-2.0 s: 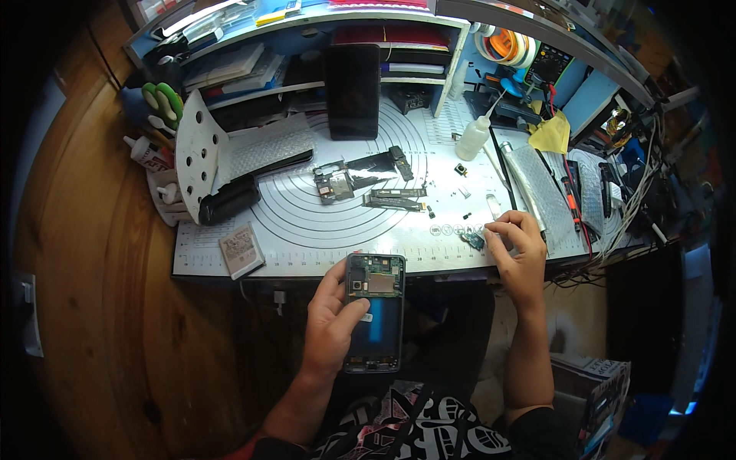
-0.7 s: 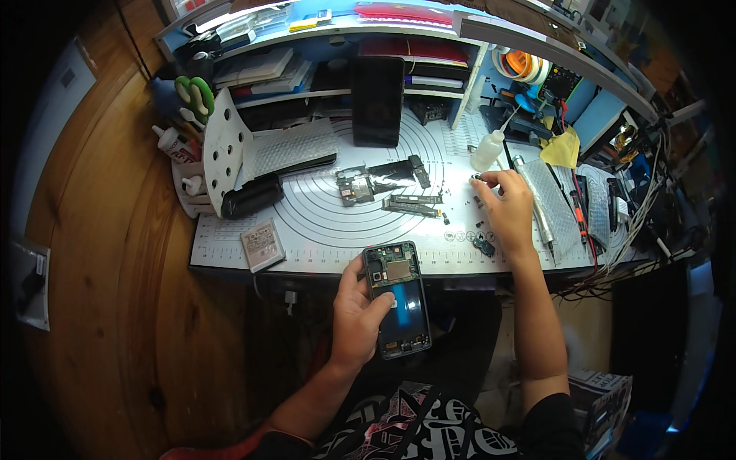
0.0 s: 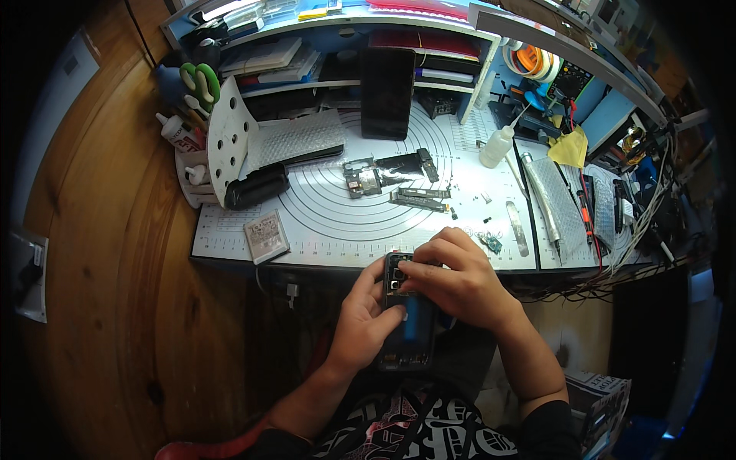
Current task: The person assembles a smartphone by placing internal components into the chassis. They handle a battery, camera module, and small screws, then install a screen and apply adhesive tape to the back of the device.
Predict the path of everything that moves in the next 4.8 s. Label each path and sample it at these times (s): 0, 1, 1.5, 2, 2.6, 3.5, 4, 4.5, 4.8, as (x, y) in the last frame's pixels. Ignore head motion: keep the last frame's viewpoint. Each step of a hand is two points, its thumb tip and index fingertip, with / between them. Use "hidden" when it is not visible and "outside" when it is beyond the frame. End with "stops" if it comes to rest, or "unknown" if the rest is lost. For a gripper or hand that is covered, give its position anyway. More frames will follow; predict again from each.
open smartphone chassis: (409, 313) (408, 328) (408, 331) (410, 335) (408, 334) (407, 338) (412, 343) (410, 347) (409, 340)
square rear camera module: (398, 275) (403, 289) (402, 292) (404, 298) (402, 296) (399, 303) (401, 321) (396, 334) (399, 325)
left hand: (403, 310)/(395, 257) (390, 297)/(402, 268) (391, 302)/(404, 273) (406, 311)/(407, 276) (406, 331)/(405, 272) (402, 337)/(399, 278) (404, 350)/(399, 288) (401, 360)/(391, 300) (403, 350)/(393, 289)
right hand: (410, 288)/(406, 267) (419, 303)/(421, 285) (427, 310)/(427, 297) (429, 317)/(421, 303) (429, 322)/(419, 301) (434, 327)/(415, 306) (439, 334)/(420, 321) (434, 340)/(414, 333) (436, 342)/(418, 323)

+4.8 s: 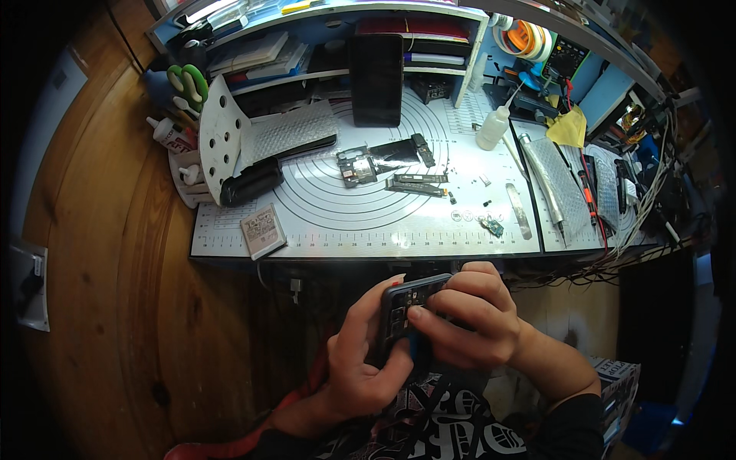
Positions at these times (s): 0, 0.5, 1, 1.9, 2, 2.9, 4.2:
open smartphone chassis: (409, 330) (410, 329) (415, 328) (362, 293) (342, 278) (393, 278) (416, 282)
square rear camera module: (398, 315) (396, 292) (402, 290) (338, 251) (314, 234) (378, 240) (401, 239)
left hand: (405, 341)/(391, 277) (407, 331)/(395, 265) (412, 327)/(400, 266) (345, 286)/(340, 235) (323, 269)/(322, 217) (386, 265)/(381, 210) (416, 267)/(399, 202)
right hand: (439, 331)/(417, 312) (439, 321)/(420, 296) (437, 315)/(425, 289) (493, 303)/(499, 288) (506, 300)/(512, 285) (461, 198)/(457, 191) (464, 211)/(458, 201)

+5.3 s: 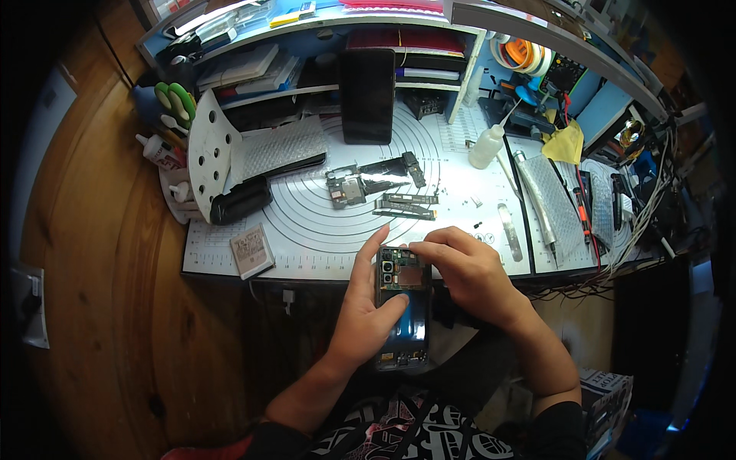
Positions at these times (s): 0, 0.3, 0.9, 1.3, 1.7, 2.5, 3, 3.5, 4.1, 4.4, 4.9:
open smartphone chassis: (404, 308) (406, 308) (408, 306) (406, 306) (384, 353) (389, 376) (391, 375) (392, 376) (394, 377) (392, 377) (373, 337)
square rear camera module: (388, 267) (389, 268) (389, 267) (387, 265) (392, 302) (422, 336) (423, 333) (424, 333) (426, 334) (424, 335) (371, 290)
left hand: (404, 300)/(389, 237) (402, 301)/(378, 227) (405, 301)/(376, 227) (400, 300)/(375, 227) (377, 351)/(400, 259) (380, 373)/(445, 302) (380, 371)/(442, 302) (383, 377)/(443, 302) (387, 372)/(445, 301) (382, 375)/(444, 311) (365, 332)/(385, 269)
right hand: (436, 262)/(417, 246) (420, 268)/(405, 231) (419, 274)/(405, 243) (428, 276)/(409, 254) (457, 317)/(440, 296) (447, 344)/(440, 343) (442, 339)/(440, 337) (443, 339)/(453, 335) (443, 349)/(445, 348) (439, 348)/(437, 350) (473, 296)/(483, 277)

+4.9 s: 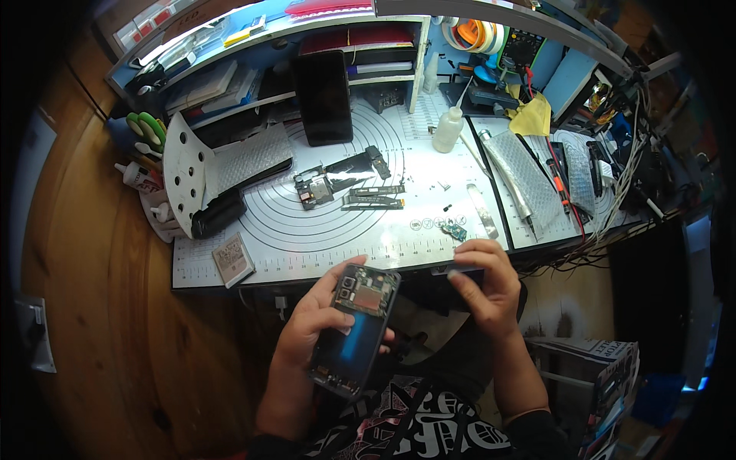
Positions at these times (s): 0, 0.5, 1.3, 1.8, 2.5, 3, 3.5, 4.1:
open smartphone chassis: (355, 329) (350, 294) (353, 295) (354, 295) (354, 295) (289, 309) (224, 335) (243, 317)
flat silver phone battery: (233, 260) (233, 260) (233, 260) (233, 260) (233, 260) (233, 260) (235, 259) (294, 259)
square rear camera module: (348, 283) (324, 258) (329, 260) (329, 260) (329, 260) (254, 280) (190, 320) (206, 305)
left hand: (346, 324)/(361, 262) (327, 275)/(338, 234) (319, 265)/(364, 252) (321, 265)/(365, 253) (321, 264)/(365, 252) (242, 288)/(282, 256) (185, 325)/(205, 292) (203, 312)/(221, 271)
right hand: (451, 279)/(459, 258) (479, 231)/(480, 224) (464, 240)/(472, 226) (465, 239)/(473, 226) (465, 240)/(474, 226) (449, 235)/(453, 222) (250, 273)/(229, 235) (292, 262)/(289, 223)

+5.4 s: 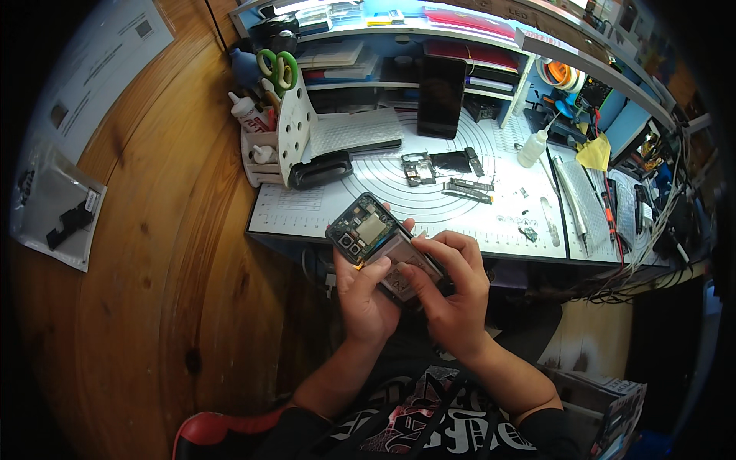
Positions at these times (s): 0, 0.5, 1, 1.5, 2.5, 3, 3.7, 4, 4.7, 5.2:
open smartphone chassis: (389, 255) (398, 265) (415, 268) (440, 266) (445, 260) (431, 241) (422, 188) (429, 191) (425, 194) (442, 193)
flat silver phone battery: (403, 269) (410, 280) (425, 283) (443, 280) hidden hidden (478, 208) (501, 227) (526, 247) (534, 274)
square rear camera module: (346, 240) (357, 244) (385, 239) (419, 225) hidden hidden (410, 151) (422, 155) (420, 160) (440, 161)
left hand: (378, 259)/(366, 209) (401, 267)/(382, 216) (420, 265)/(415, 223) (427, 265)/(428, 243) (434, 266)/(429, 227) (435, 236)/(424, 201) (420, 172)/(432, 170) (428, 184)/(424, 162) (437, 199)/(410, 157) (482, 235)/(475, 197)
right hand: (410, 269)/(419, 240) (446, 276)/(439, 257) (445, 294)/(435, 285) (457, 302)/(449, 282) (443, 293)/(443, 261) (426, 278)/(440, 235) (490, 209)/(480, 195) (516, 229)/(503, 216) (532, 248)/(529, 233) (528, 282)/(529, 268)

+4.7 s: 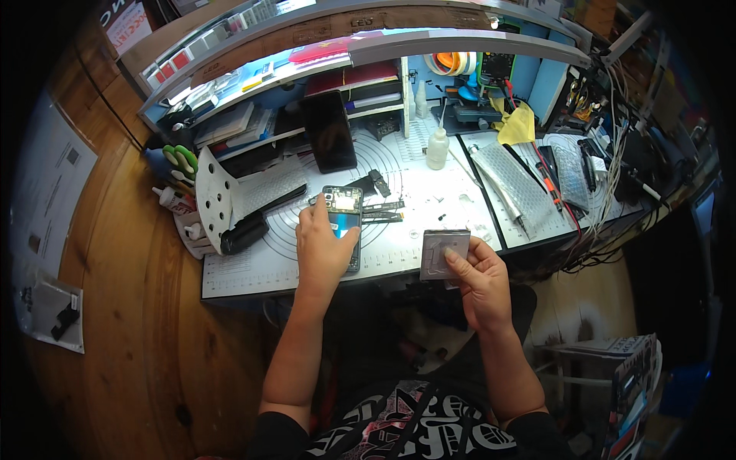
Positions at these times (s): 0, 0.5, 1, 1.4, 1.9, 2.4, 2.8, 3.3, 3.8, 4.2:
flat silver phone battery: (444, 254) (451, 282) (426, 314) (422, 312) (416, 289) (402, 256) (398, 249) (392, 251) (375, 240) (392, 259)
thin white stick: (463, 169) (463, 169) (463, 169) (463, 169) (463, 169) (463, 169) (459, 162) (474, 195) (472, 242) (463, 265)
left hand: (354, 229)/(320, 197) (385, 258)/(370, 224) (423, 315)/(429, 297) (420, 311)/(423, 293) (399, 295)/(407, 278) (389, 241)/(396, 233) (394, 236)/(398, 225) (393, 274)/(392, 217) (374, 263)/(367, 219) (388, 286)/(381, 237)
right hand: (451, 253)/(447, 238) (450, 290)/(447, 276) (431, 312)/(429, 301) (426, 309)/(425, 298) (424, 291)/(416, 279) (488, 214)/(487, 207) (473, 179)/(473, 178) (486, 217)/(483, 205) (480, 278)/(478, 249) (466, 303)/(461, 277)

